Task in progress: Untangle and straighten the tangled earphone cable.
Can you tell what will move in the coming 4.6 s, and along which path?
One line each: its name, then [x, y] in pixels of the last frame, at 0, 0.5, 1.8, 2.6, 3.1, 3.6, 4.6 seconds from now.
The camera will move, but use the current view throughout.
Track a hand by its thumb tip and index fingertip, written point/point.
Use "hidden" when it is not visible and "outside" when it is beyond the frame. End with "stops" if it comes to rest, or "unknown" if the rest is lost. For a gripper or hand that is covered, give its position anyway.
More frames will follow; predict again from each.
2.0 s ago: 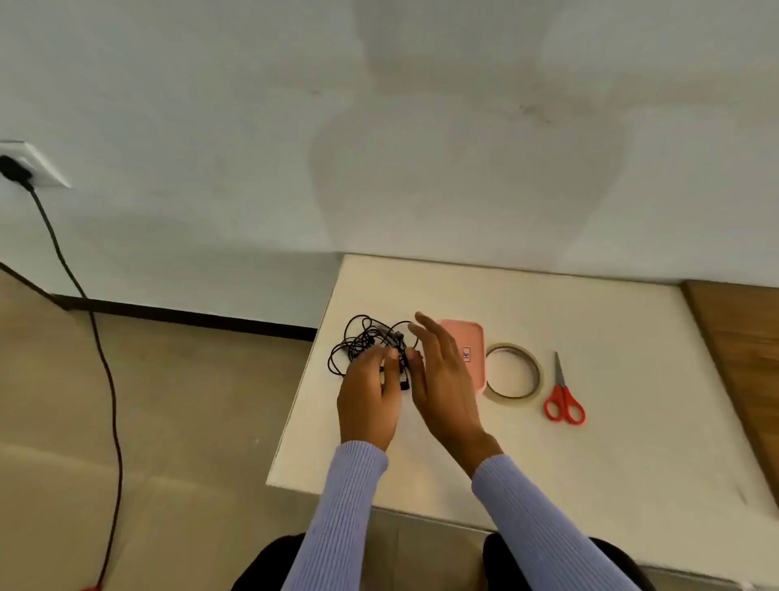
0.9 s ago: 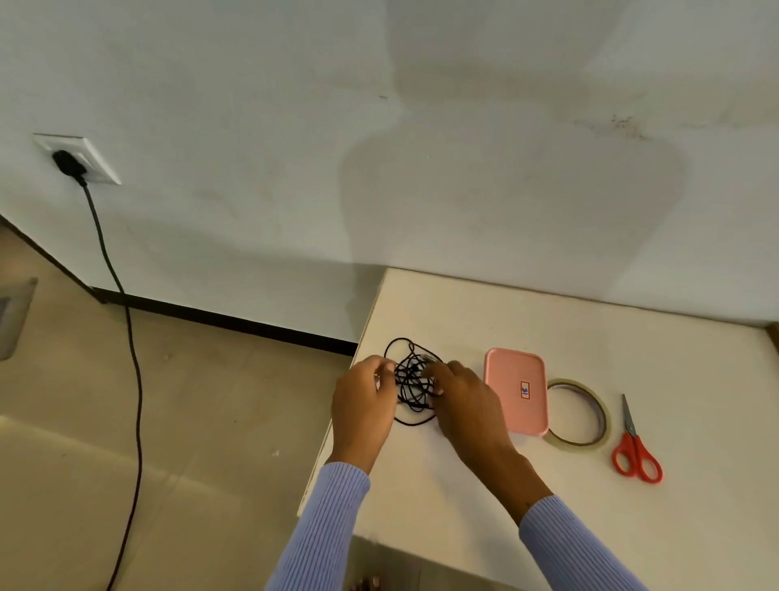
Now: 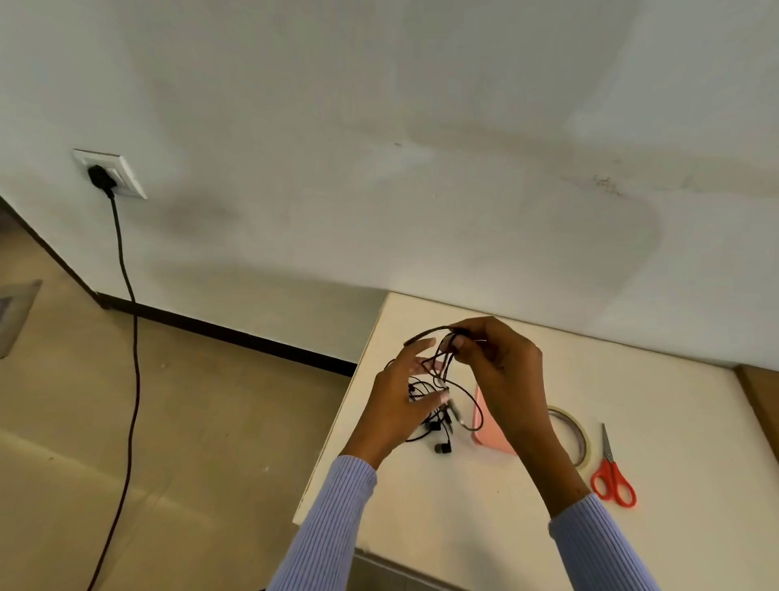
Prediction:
black earphones with metallic earbuds: [446, 356] [463, 346] [475, 300] [484, 309] [478, 280] [498, 280] [586, 503]
left hand: [444, 392]/[437, 342] [434, 381]/[435, 370] [456, 346]/[462, 305] [457, 294]/[456, 283] [430, 338]/[435, 306] [436, 336]/[438, 334] [485, 500]/[482, 505]
right hand: [459, 339]/[450, 331] [489, 336]/[483, 324] [483, 281]/[471, 274] [449, 340]/[477, 286] [481, 284]/[474, 281] [503, 269]/[499, 274] [576, 508]/[576, 495]

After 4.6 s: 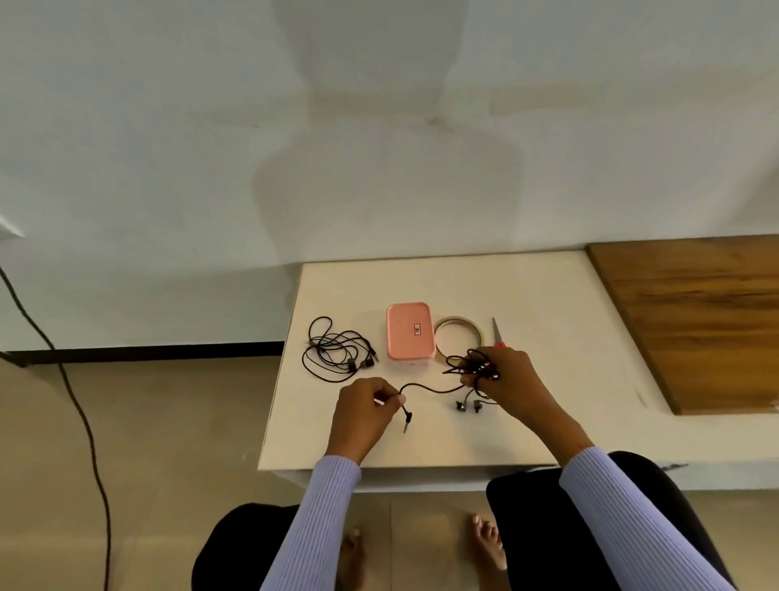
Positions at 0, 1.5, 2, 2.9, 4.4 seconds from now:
black earphones with metallic earbuds: [467, 370] [435, 389] [434, 385] [433, 385] [436, 367]
left hand: [400, 396]/[399, 400] [376, 369]/[372, 356] [376, 358]/[379, 352] [409, 374]/[421, 351] [365, 361]/[367, 351]
right hand: [465, 378]/[465, 369] [409, 359]/[402, 350] [392, 369]/[389, 363] [407, 370]/[405, 367] [439, 357]/[438, 353]

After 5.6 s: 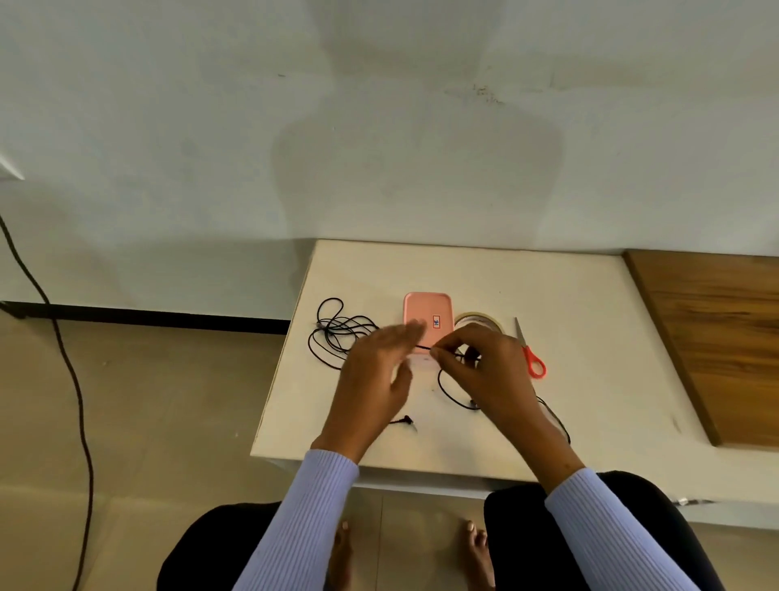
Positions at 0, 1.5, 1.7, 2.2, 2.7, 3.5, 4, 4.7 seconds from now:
black earphones with metallic earbuds: [438, 358] [415, 342] [415, 340] [430, 353] [425, 340] [419, 337] [428, 351] [416, 346]
left hand: [405, 358]/[422, 321] [369, 336]/[376, 329] [357, 336]/[362, 327] [429, 355]/[438, 332] [378, 345]/[389, 320] [373, 338]/[387, 334] [430, 348]/[437, 330] [397, 341]/[413, 316]
right hand: [436, 351]/[437, 350] [443, 352]/[440, 343] [469, 347]/[466, 343] [428, 354]/[427, 350] [464, 343]/[464, 342] [463, 343]/[461, 341] [431, 349]/[429, 346] [436, 350]/[435, 343]

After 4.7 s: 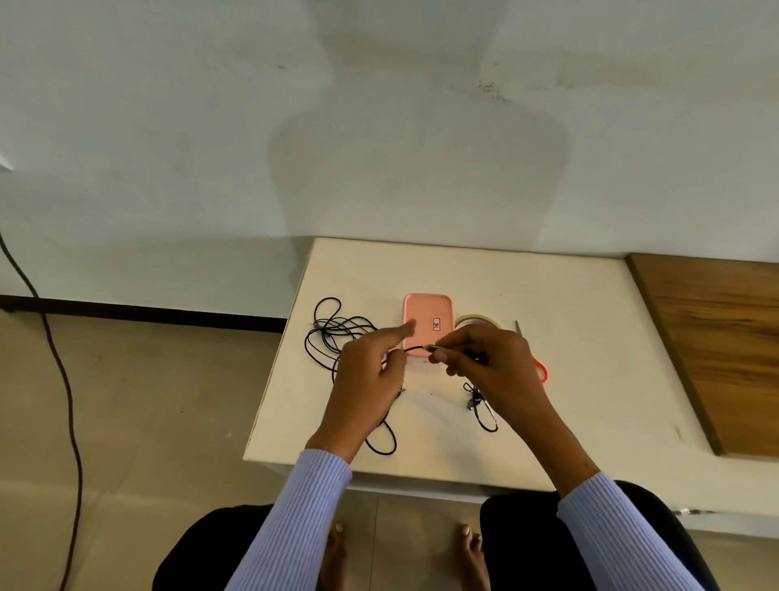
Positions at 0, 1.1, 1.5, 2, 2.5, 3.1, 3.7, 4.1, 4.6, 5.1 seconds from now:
black earphones with metallic earbuds: [416, 350] [430, 342] [428, 340] [424, 339] [418, 333] [403, 341] [398, 378] [407, 346] [407, 340] [415, 364]
left hand: [397, 344]/[414, 319] [422, 328]/[420, 324] [415, 322]/[417, 319] [402, 322]/[402, 318] [387, 314]/[389, 314] [379, 317]/[379, 319] [410, 332]/[414, 331] [393, 332]/[397, 331] [388, 324]/[392, 326] [441, 342]/[449, 337]
right hand: [437, 355]/[436, 347] [447, 347]/[455, 335] [442, 341]/[435, 336] [463, 349]/[481, 370] [478, 327]/[480, 355] [489, 370]/[469, 345] [421, 347]/[419, 341] [445, 352]/[445, 349] [473, 346]/[472, 353] [443, 347]/[445, 353]

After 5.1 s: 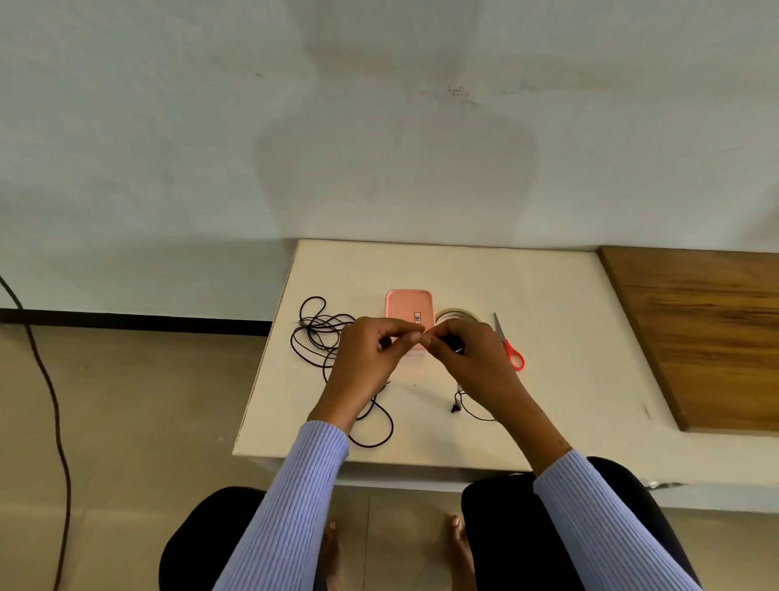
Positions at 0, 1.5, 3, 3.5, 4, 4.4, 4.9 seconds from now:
black earphones with metallic earbuds: [396, 353] [393, 336] [386, 360] [387, 368] [393, 351] [383, 397] [362, 400]
left hand: [419, 331]/[426, 327] [387, 323]/[396, 319] [406, 327]/[407, 334] [407, 328]/[410, 334] [393, 327]/[394, 335] [363, 334]/[370, 339] [316, 370]/[321, 367]
right hand: [421, 336]/[423, 342] [436, 337]/[431, 330] [420, 343]/[445, 366] [431, 368]/[431, 340] [449, 354]/[448, 358] [467, 365]/[465, 357] [373, 391]/[364, 384]

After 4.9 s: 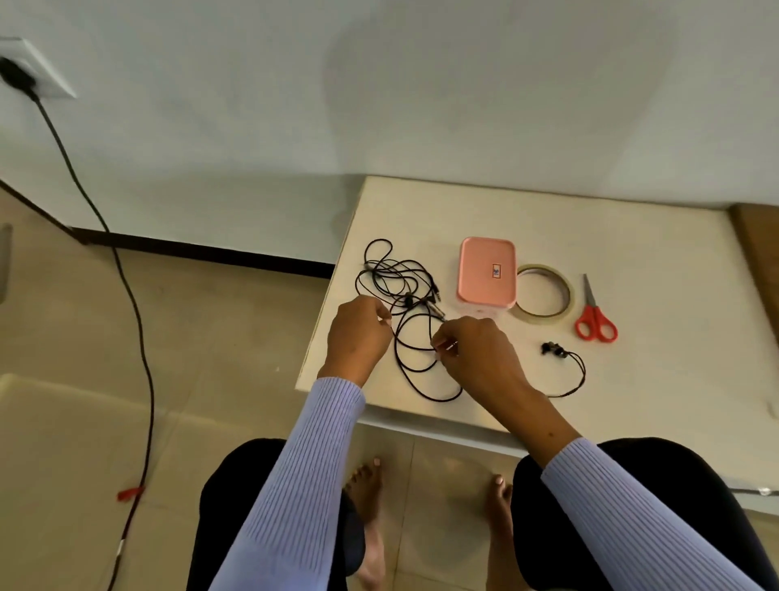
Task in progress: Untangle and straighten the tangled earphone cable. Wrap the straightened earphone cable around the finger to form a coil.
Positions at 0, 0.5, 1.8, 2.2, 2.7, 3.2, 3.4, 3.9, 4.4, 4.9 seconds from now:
black earphones with metallic earbuds: [428, 353] [429, 351] [445, 324] [451, 319] [471, 324] [506, 337] [487, 316] [488, 329] [486, 340] [488, 360]
left hand: [382, 316]/[387, 314] [394, 323]/[398, 321] [429, 306]/[436, 311] [452, 294]/[457, 299] [475, 281]/[487, 300] [508, 238]/[527, 228] [497, 239]/[484, 187] [477, 310]/[452, 250] [484, 345]/[496, 283] [492, 375]/[507, 313]
right hand: [441, 345]/[431, 337] [460, 335]/[455, 332] [455, 325]/[444, 328] [468, 300]/[458, 303] [475, 296]/[465, 258] [509, 287]/[499, 300] [463, 313]/[452, 293] [476, 319]/[464, 311] [489, 280]/[471, 272] [485, 289]/[474, 280]

